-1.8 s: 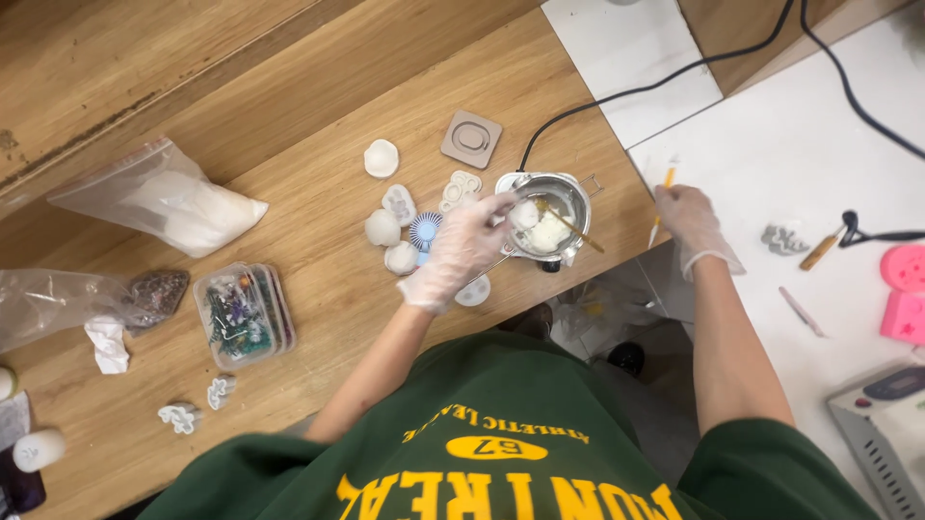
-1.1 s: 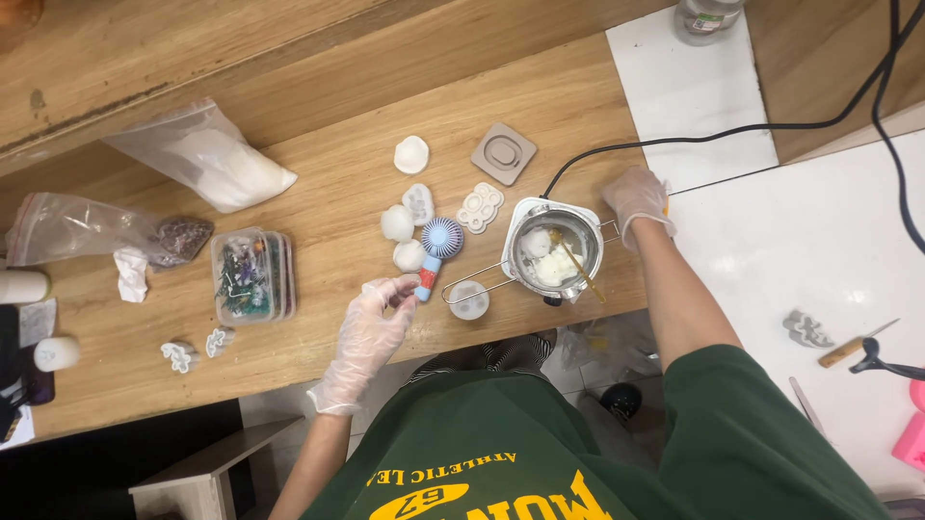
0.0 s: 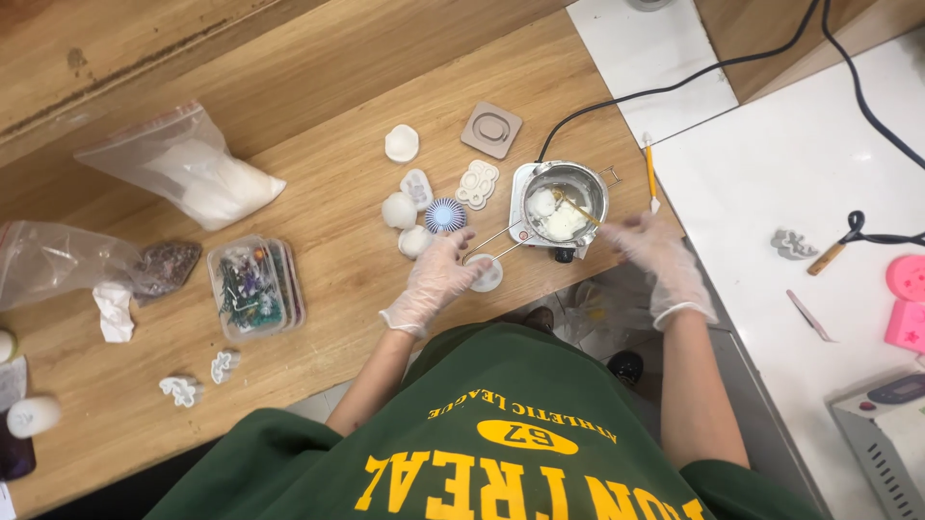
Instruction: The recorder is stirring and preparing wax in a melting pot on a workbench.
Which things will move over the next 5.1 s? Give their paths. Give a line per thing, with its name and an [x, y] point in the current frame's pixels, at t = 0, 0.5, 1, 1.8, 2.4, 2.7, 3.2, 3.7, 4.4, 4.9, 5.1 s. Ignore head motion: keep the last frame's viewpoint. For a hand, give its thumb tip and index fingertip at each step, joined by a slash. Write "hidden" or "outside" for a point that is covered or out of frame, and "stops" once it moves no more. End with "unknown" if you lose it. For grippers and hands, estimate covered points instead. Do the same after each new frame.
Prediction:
gold stirring spoon: [582, 211] [587, 195] [610, 195] [609, 184] [597, 202] [584, 222] [584, 220] [570, 193] [568, 219] stops
left hand: [490, 264]/[470, 229] [490, 268]/[493, 226] [487, 263]/[491, 221] [489, 263]/[493, 221] [490, 265]/[493, 224] [487, 267]/[490, 227] [488, 267]/[490, 227] [490, 265]/[483, 222] [412, 225]/[435, 201] [322, 308]/[294, 266] [252, 352]/[250, 306]
right hand: [608, 225]/[631, 221] [599, 198]/[599, 190] [639, 203]/[634, 191] [649, 188]/[641, 182] [624, 225]/[624, 218] [605, 251]/[612, 245] [599, 261]/[604, 259] [587, 192]/[581, 183] [485, 210]/[487, 201] [313, 282]/[231, 278] [281, 310]/[195, 318]

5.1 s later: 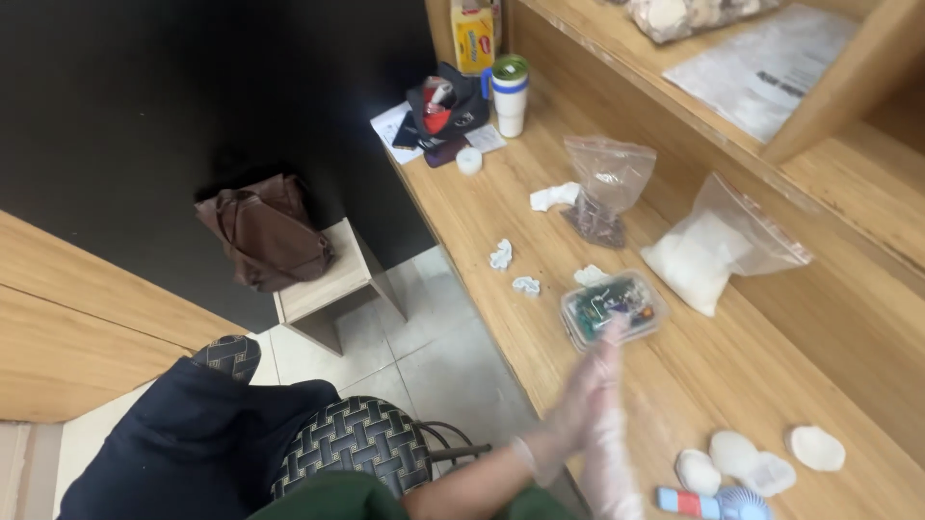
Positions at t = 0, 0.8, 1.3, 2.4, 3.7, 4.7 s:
left hand: [613, 348]/[628, 320] [444, 399]/[449, 370] unknown
right hand: [671, 366]/[641, 303] [793, 487]/[815, 464] outside outside outside outside

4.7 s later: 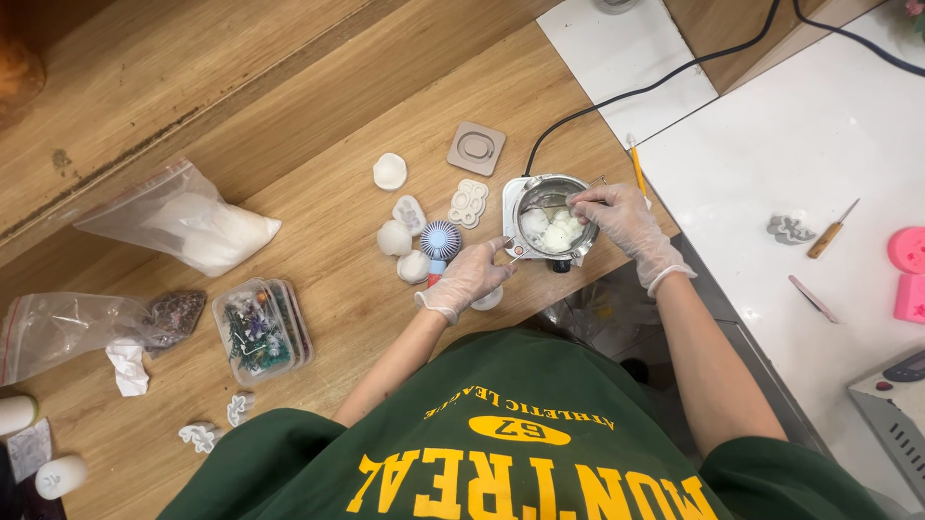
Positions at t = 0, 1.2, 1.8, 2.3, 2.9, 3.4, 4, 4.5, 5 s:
gold stirring spoon: [559, 205] [548, 230] [549, 221] [550, 218] [579, 190] [588, 193] [599, 210] [592, 224] [605, 232]
right hand: [580, 205]/[573, 204] [560, 236]/[558, 232] [564, 232]/[560, 225] [565, 225]/[561, 221] [594, 201]/[590, 192] [611, 199]/[595, 187] [631, 223]/[629, 225] [615, 228]/[619, 222] [615, 228]/[621, 230]

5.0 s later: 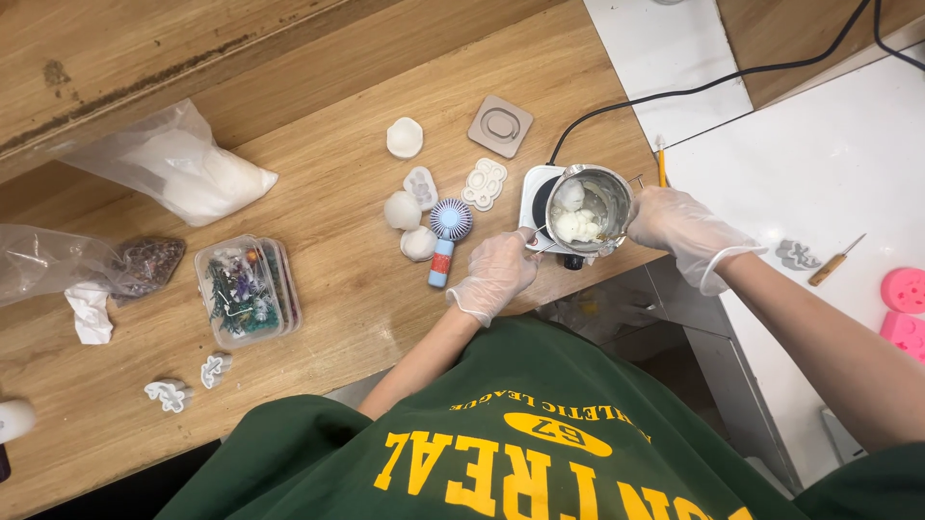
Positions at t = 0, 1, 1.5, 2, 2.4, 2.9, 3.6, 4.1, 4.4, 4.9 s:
gold stirring spoon: [622, 231] [604, 246] [599, 224] [613, 225] [614, 223] [630, 199] [620, 216] [611, 232] [624, 185] [623, 205]
right hand: [637, 229]/[641, 232] [618, 248]/[612, 248] [609, 235]/[602, 234] [633, 218]/[624, 217] [635, 220]/[631, 219] [643, 203]/[644, 206] [659, 223]/[646, 224] [630, 234]/[625, 231] [653, 191]/[653, 188] [658, 212]/[657, 218]

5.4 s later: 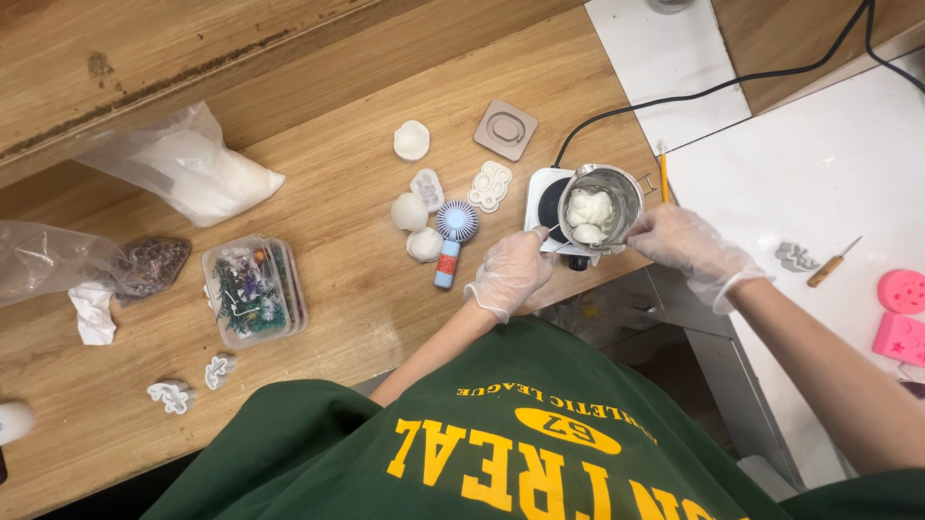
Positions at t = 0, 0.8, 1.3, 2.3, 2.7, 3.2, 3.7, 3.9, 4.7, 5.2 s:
gold stirring spoon: [620, 235] [625, 219] [620, 229] [588, 219] [607, 212] [618, 197] [611, 197] [629, 196] [634, 185] [607, 212]
right hand: [633, 244]/[630, 243] [660, 227]/[646, 218] [648, 248]/[644, 247] [614, 243]/[616, 240] [629, 231]/[628, 227] [632, 201]/[632, 199] [631, 207]/[621, 201] [638, 205]/[629, 198] [644, 197]/[643, 196] [625, 221]/[625, 225]

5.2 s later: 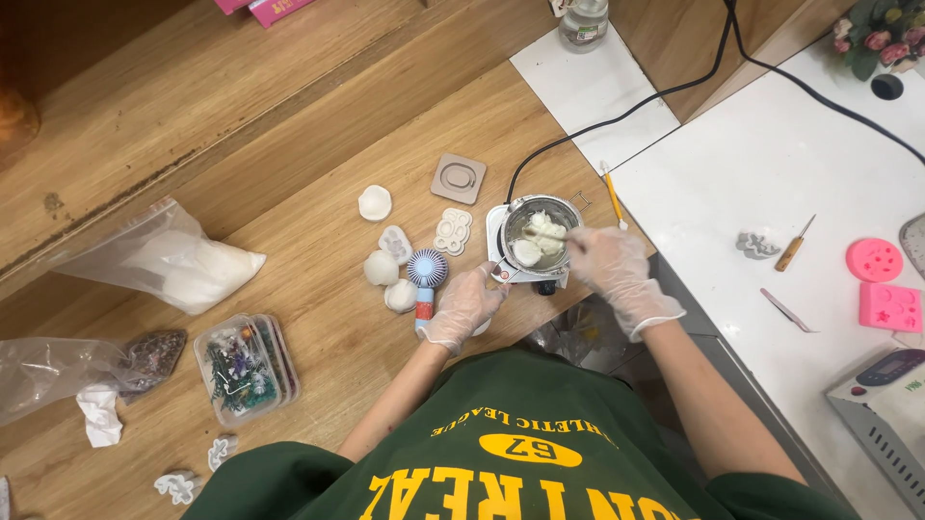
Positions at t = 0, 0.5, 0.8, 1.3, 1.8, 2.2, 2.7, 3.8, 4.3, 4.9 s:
gold stirring spoon: [554, 237] [560, 220] [546, 228] [581, 235] [580, 233] [581, 234] [581, 238] [578, 248] [581, 235] [602, 215]
left hand: [508, 287]/[496, 271] [510, 286]/[496, 269] [510, 286]/[494, 269] [509, 288]/[495, 274] [510, 288]/[495, 271] [510, 289]/[497, 276] [510, 289]/[495, 272] [512, 289]/[498, 274] [514, 290]/[487, 265] [548, 213]/[553, 210]
right hand: [570, 242]/[573, 246] [568, 227]/[571, 225] [555, 235]/[552, 228] [599, 239]/[597, 236] [599, 238]/[597, 237] [599, 238]/[600, 240] [601, 241]/[599, 242] [609, 254]/[601, 252] [616, 252]/[605, 247] [647, 243]/[631, 231]

